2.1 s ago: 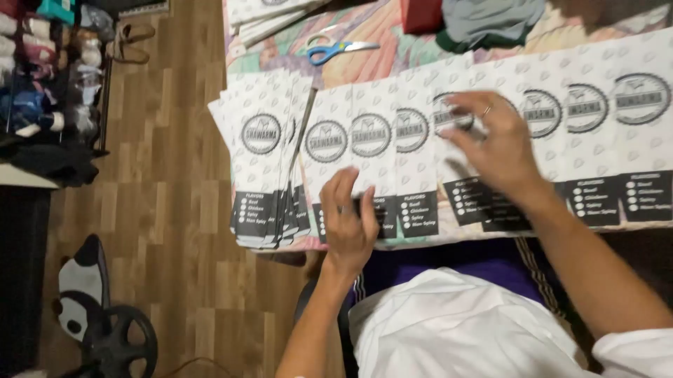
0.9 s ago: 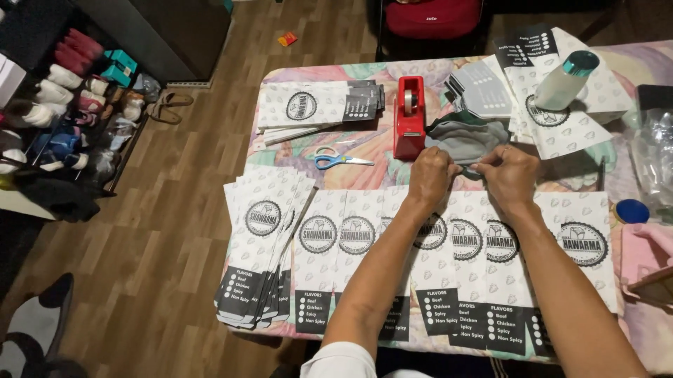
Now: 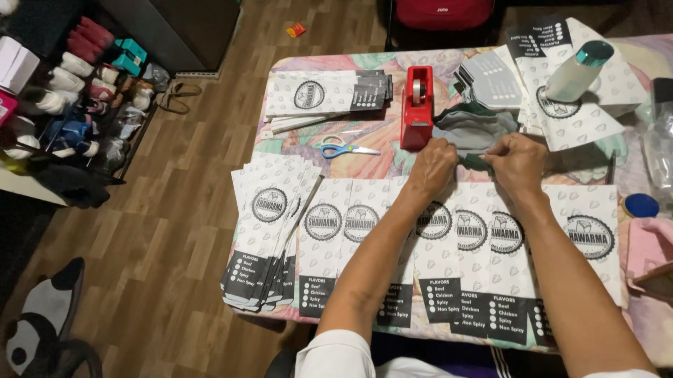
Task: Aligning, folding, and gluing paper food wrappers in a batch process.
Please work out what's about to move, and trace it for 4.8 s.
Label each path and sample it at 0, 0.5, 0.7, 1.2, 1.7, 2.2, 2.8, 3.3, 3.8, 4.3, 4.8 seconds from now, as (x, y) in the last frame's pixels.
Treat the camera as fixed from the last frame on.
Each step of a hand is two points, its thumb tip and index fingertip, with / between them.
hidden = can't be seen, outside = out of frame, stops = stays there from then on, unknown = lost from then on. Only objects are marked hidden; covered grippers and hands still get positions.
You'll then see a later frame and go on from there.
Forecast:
batch of shawarma wrappers: (457, 258) (457, 258) (457, 258) (450, 244) (433, 240) (423, 244) (425, 254) (421, 255) (422, 258) (421, 258) (396, 232)
left hand: (453, 155)/(448, 161) (437, 175)/(424, 163) (353, 213)/(352, 217) (352, 264)/(327, 229) (400, 271)/(371, 228) (437, 258)/(396, 221) (416, 269)/(378, 237) (421, 271)/(389, 241) (414, 269)/(390, 242) (409, 269)/(387, 241) (383, 245)/(380, 217)
right hand: (479, 155)/(488, 153) (503, 168)/(499, 156) (554, 219)/(566, 193) (535, 290)/(566, 259) (467, 295)/(501, 262) (438, 283)/(467, 246) (450, 277)/(492, 246) (434, 266)/(470, 234) (418, 260)/(460, 195) (428, 267)/(454, 188) (430, 249)/(413, 190)

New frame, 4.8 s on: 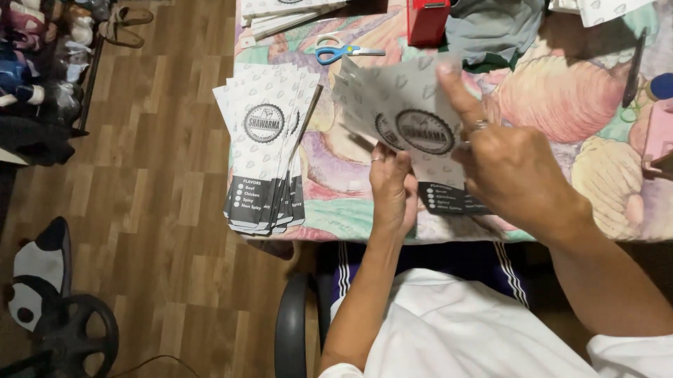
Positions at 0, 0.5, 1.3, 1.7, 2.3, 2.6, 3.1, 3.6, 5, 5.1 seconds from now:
batch of shawarma wrappers: (421, 136) (439, 145) (444, 149) (456, 150) (486, 168) (468, 171) (468, 167) (478, 173) (463, 171) (458, 178)
left hand: (404, 154)/(393, 129) (431, 150)/(423, 130) (430, 147)/(425, 119) (457, 162)/(448, 123) (409, 185)/(378, 150) (409, 183)/(384, 147) (414, 183)/(383, 142) (414, 185)/(380, 147) (408, 176)/(381, 142) (412, 178)/(378, 138)
right hand: (461, 150)/(447, 75) (494, 165)/(472, 110) (583, 252)/(557, 157) (483, 184)/(534, 153) (593, 169)/(594, 159) (617, 175)/(600, 144) (569, 188)/(577, 163) (588, 174)/(607, 173) (525, 177)/(565, 146) (511, 186)/(545, 149)

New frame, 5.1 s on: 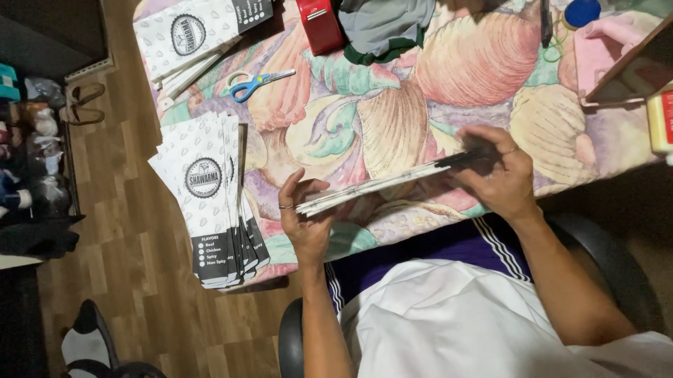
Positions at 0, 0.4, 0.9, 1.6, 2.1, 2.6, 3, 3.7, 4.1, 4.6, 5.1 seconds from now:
batch of shawarma wrappers: (392, 181) (392, 179) (387, 172) (389, 178) (388, 178) (388, 178) (388, 182) (396, 181) (399, 186) (413, 224) (374, 303)
left hand: (347, 196)/(300, 169) (349, 195)/(300, 166) (348, 194)/(299, 166) (346, 197)/(306, 171) (348, 199)/(306, 172) (346, 196)/(308, 170) (346, 196)/(309, 170) (348, 201)/(323, 182) (348, 203)/(328, 181) (314, 250)/(275, 204) (408, 315)/(392, 299)
right hand: (450, 170)/(468, 126) (498, 154)/(496, 142) (492, 149)/(493, 140) (492, 134)/(488, 132) (498, 136)/(495, 135) (485, 148)/(489, 140) (481, 146)/(481, 139) (474, 159)/(472, 151) (469, 170)/(466, 137) (502, 183)/(527, 146) (428, 303)/(420, 264)

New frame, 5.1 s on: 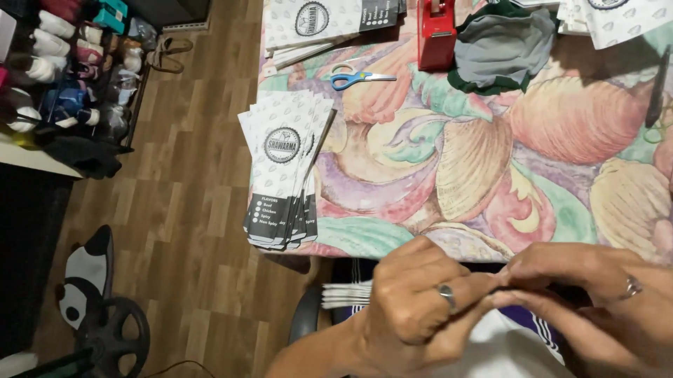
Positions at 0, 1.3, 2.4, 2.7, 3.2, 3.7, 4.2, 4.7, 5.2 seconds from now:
batch of shawarma wrappers: (442, 292) (471, 260) (480, 181) (436, 191) (388, 53) (333, 12) hidden hidden hidden
shawarma paper wrapper: hidden hidden hidden hidden hidden (277, 160) (335, 156) (447, 159) (478, 158)
shawarma paper wrapper: hidden hidden hidden hidden hidden hidden hidden (406, 160) (420, 162)
left hand: (513, 296)/(501, 277) (475, 235)/(472, 233) (367, 215)/(373, 187) (381, 203)/(364, 179) (257, 197)/(255, 198) (290, 188)/(267, 187) (376, 198)/(344, 170) (393, 232)/(404, 191) (451, 238)/(456, 215)
right hand: (503, 305)/(512, 265) (511, 246)/(496, 227) (544, 163)/(551, 160) (500, 191)/(499, 167) (469, 40)/(477, 20) outside (445, 133)/(443, 119) (453, 224)/(447, 205) (473, 254)/(470, 224)

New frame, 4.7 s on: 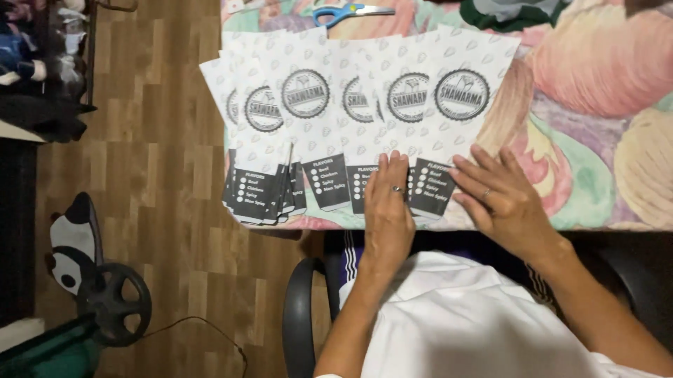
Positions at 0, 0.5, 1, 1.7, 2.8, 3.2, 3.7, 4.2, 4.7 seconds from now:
shawarma paper wrapper: (454, 119) (492, 118) (527, 121) (529, 123) (553, 124) (660, 120) (667, 116) stops
shawarma paper wrapper: (405, 121) (421, 122) (435, 123) (435, 123) (436, 123) (533, 124) (553, 122) (547, 123) (546, 122)
left hand: (390, 204)/(403, 159) (455, 209)/(461, 185) (514, 229)/(513, 215) (514, 222)/(514, 219) (483, 203)/(469, 166) (580, 233)/(566, 176) (546, 233)/(549, 220) (540, 222)/(536, 218) (524, 220)/(550, 197)
right hand: (458, 194)/(452, 173) (479, 227)/(478, 196) (522, 232)/(528, 213) (527, 223)/(533, 220) (538, 220)/(540, 203) (631, 215)/(634, 198) (553, 233)/(563, 215) (553, 220)/(559, 219) (611, 214)/(604, 211)

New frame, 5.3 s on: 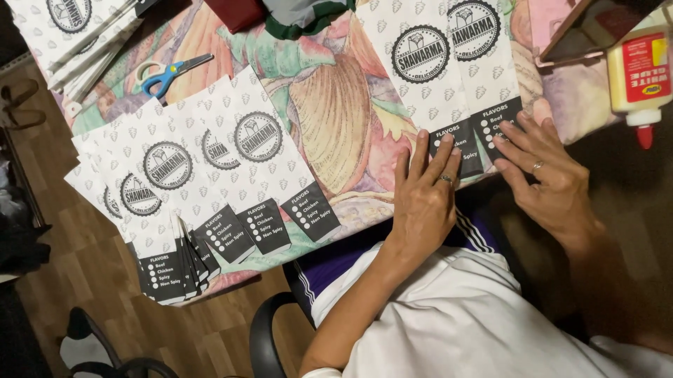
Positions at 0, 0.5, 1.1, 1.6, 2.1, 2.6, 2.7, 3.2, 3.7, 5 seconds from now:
shawarma paper wrapper: (271, 158) (271, 158) (278, 156) (345, 122) (347, 124) (347, 125) (347, 124) (349, 120) (383, 100) (378, 105)
left hand: (449, 180)/(458, 152) (363, 193)/(313, 170) (288, 239)/(274, 226) (378, 226)/(371, 212) (385, 221)/(379, 213) (382, 214)/(378, 213) (381, 213)/(377, 211) (378, 214)/(380, 187) (402, 199)/(412, 172) (271, 205)/(236, 200)
right hand: (498, 157)/(496, 141) (466, 166)/(467, 150) (323, 253)/(303, 229) (374, 229)/(360, 206) (383, 217)/(380, 214) (383, 210)/(388, 209) (384, 208)/(389, 207) (430, 181)/(424, 173) (456, 178)/(453, 161) (425, 184)/(419, 172)

